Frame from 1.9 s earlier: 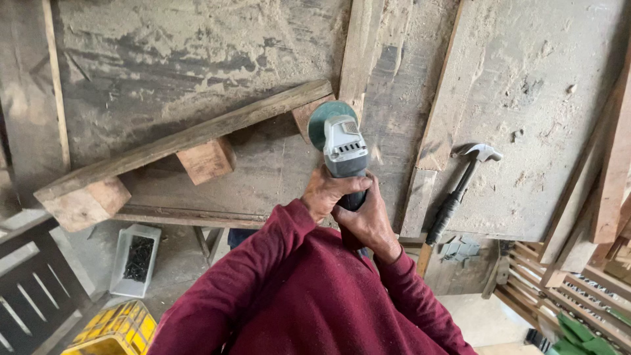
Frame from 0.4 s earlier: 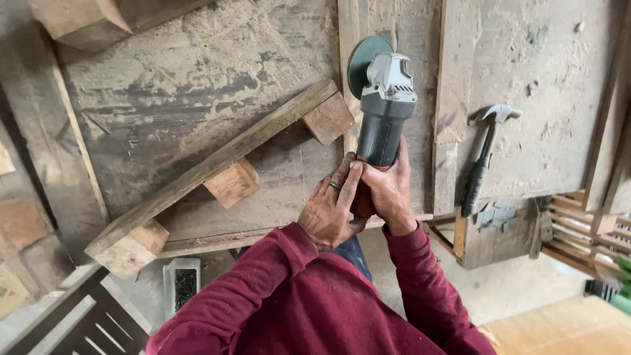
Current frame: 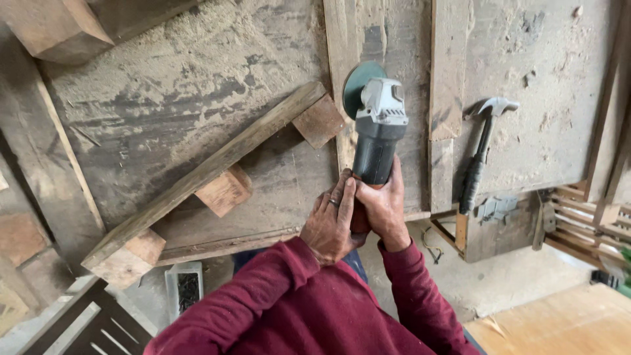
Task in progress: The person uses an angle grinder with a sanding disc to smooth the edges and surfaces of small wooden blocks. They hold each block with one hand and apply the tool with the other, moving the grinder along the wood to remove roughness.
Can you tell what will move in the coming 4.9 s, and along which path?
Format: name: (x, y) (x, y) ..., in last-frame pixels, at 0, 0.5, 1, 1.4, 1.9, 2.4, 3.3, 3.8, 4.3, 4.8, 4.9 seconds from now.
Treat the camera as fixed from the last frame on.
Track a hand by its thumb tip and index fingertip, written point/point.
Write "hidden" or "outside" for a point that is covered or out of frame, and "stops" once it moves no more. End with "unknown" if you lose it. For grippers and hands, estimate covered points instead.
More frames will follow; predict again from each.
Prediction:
angle grinder with green sanding disc: (379, 129) (387, 126) (355, 148) (299, 158) (325, 145) (343, 147) (275, 176) (293, 159) (322, 150) (342, 149) (344, 152)
left hand: (365, 231)/(348, 179) (380, 222)/(360, 176) (364, 203)/(347, 156) (332, 173)/(329, 164) (361, 163)/(358, 155) (376, 162)/(369, 155) (313, 182)/(310, 177) (331, 172)/(328, 163) (360, 165)/(354, 155) (378, 164)/(367, 153) (381, 162)/(371, 152)
right hand: (355, 179)/(373, 152) (367, 177)/(384, 147) (347, 203)/(375, 153) (319, 211)/(332, 151) (338, 198)/(357, 140) (347, 199)/(369, 146) (314, 213)/(308, 160) (322, 205)/(323, 146) (344, 200)/(355, 143) (355, 202)/(368, 146) (357, 202)/(370, 149)

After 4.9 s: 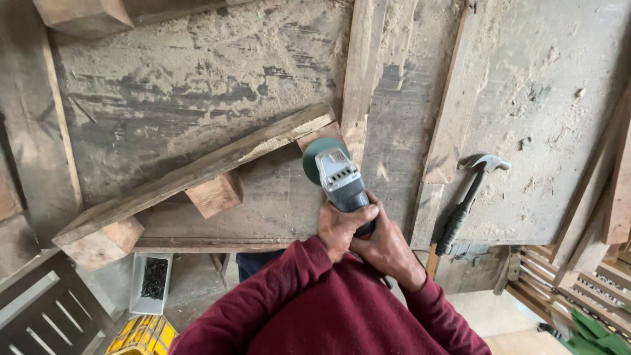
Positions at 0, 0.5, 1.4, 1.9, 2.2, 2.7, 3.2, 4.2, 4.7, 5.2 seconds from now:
angle grinder with green sanding disc: (342, 183) (355, 166) (376, 145) (368, 153) (354, 187) (340, 199) (328, 181) (334, 170) (363, 180) (360, 184)
left hand: (375, 202)/(368, 190) (386, 201)/(381, 193) (408, 171)/(400, 163) (396, 179)/(390, 168) (384, 214)/(378, 202) (369, 215)/(360, 199) (361, 211)/(357, 200) (367, 198)/(361, 183) (391, 208)/(386, 197) (389, 208)/(383, 196)
right hand: (344, 235)/(367, 185) (356, 224)/(382, 180) (373, 199)/(395, 154) (365, 207)/(392, 159) (350, 241)/(377, 188) (336, 245)/(358, 193) (331, 239)/(354, 186) (340, 223)/(365, 172) (358, 229)/(386, 184) (351, 233)/(381, 184)

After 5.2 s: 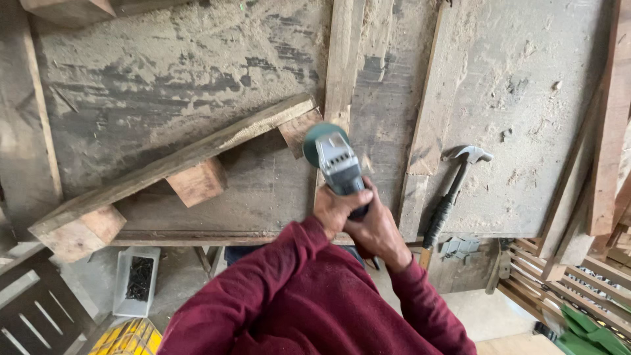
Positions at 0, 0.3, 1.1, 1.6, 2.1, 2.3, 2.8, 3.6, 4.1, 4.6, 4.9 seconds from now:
angle grinder with green sanding disc: (340, 170) (338, 178) (312, 170) (325, 187) (344, 174) (341, 183) (344, 176) (185, 205) (215, 193) (260, 181) (253, 171)
left hand: (369, 193)/(364, 183) (366, 203)/(362, 190) (343, 195)/(341, 184) (354, 207)/(348, 193) (370, 203)/(367, 193) (368, 203)/(365, 190) (371, 205)/(368, 192) (219, 220)/(224, 208) (244, 216)/(248, 198) (285, 208)/(286, 189) (280, 197)/(284, 186)
right hand: (332, 217)/(361, 169) (334, 226)/(362, 178) (319, 226)/(343, 175) (324, 233)/(347, 184) (341, 227)/(365, 183) (337, 229)/(364, 181) (343, 224)/(369, 181) (209, 253)/(219, 196) (230, 243)/(249, 187) (264, 235)/(285, 177) (256, 228)/(279, 173)

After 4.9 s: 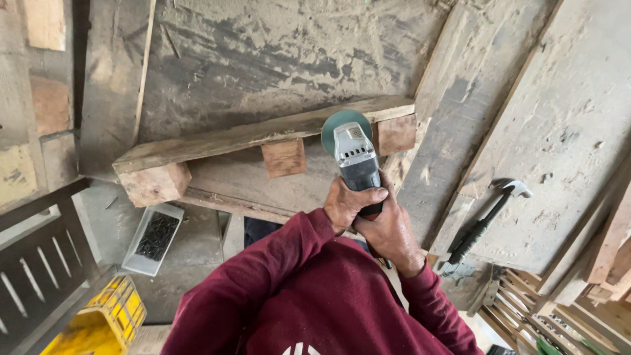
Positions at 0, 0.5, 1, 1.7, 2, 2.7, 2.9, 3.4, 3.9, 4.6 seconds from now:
angle grinder with green sanding disc: (357, 163) (296, 175) (330, 173) (315, 173) (280, 180) (204, 193) (183, 194) (149, 207) (179, 195) (134, 202)
left hand: (382, 193)/(380, 183) (327, 201)/(327, 189) (357, 203)/(355, 188) (341, 201)/(340, 190) (309, 205)/(308, 195) (235, 208)/(234, 194) (214, 209)/(212, 196) (184, 216)/(184, 201) (216, 209)/(219, 199) (171, 213)/(174, 201)
right hand: (352, 217)/(378, 170) (305, 223)/(326, 173) (329, 223)/(357, 176) (308, 227)/(337, 178) (282, 234)/(308, 181) (221, 241)/(235, 182) (206, 242)/(214, 184) (189, 241)/(181, 191) (215, 244)/(209, 185) (182, 243)/(167, 186)

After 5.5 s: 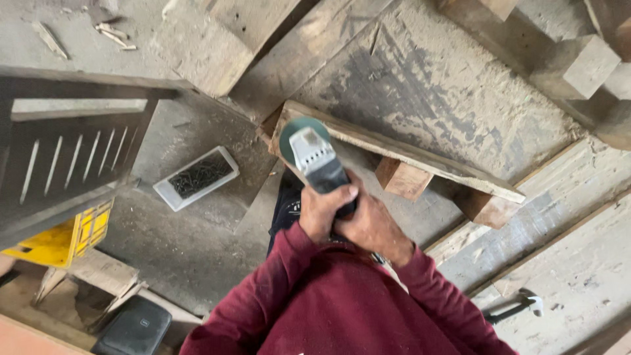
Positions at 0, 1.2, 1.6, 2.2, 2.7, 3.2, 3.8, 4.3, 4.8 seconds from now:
angle grinder with green sanding disc: (318, 165) (294, 177) (293, 184) (291, 184) (303, 173) (322, 186) (318, 182) (305, 196) (289, 184)
left hand: (353, 189)/(350, 181) (330, 193)/(328, 180) (327, 194)/(326, 182) (328, 198)/(329, 188) (340, 197)/(337, 183) (356, 202)/(353, 188) (356, 207)/(354, 197) (340, 212)/(341, 200) (327, 205)/(326, 192)
right hand: (331, 219)/(345, 167) (315, 224)/(317, 171) (311, 227)/(307, 175) (313, 229)/(311, 175) (325, 229)/(325, 172) (334, 234)/(340, 181) (336, 235)/(341, 182) (326, 242)/(323, 190) (323, 238)/(317, 182)

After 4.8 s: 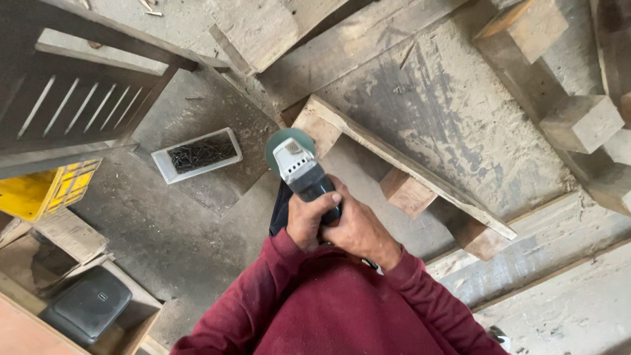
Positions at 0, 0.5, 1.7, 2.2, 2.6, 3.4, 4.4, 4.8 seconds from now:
angle grinder with green sanding disc: (302, 174) (305, 186) (336, 184) (336, 189) (342, 183) (302, 175) (374, 215) (410, 242)
left hand: (336, 201)/(336, 189) (335, 201)/(332, 188) (367, 215)/(366, 205) (367, 220)/(365, 208) (371, 216)/(370, 205) (333, 199)/(333, 189) (398, 247)/(395, 235) (429, 278)/(425, 267)
right hand: (324, 233)/(329, 177) (318, 230)/(326, 173) (341, 240)/(356, 189) (343, 245)/(354, 194) (344, 237)/(361, 188) (323, 228)/(331, 176) (371, 266)/(398, 220) (394, 287)/(429, 253)

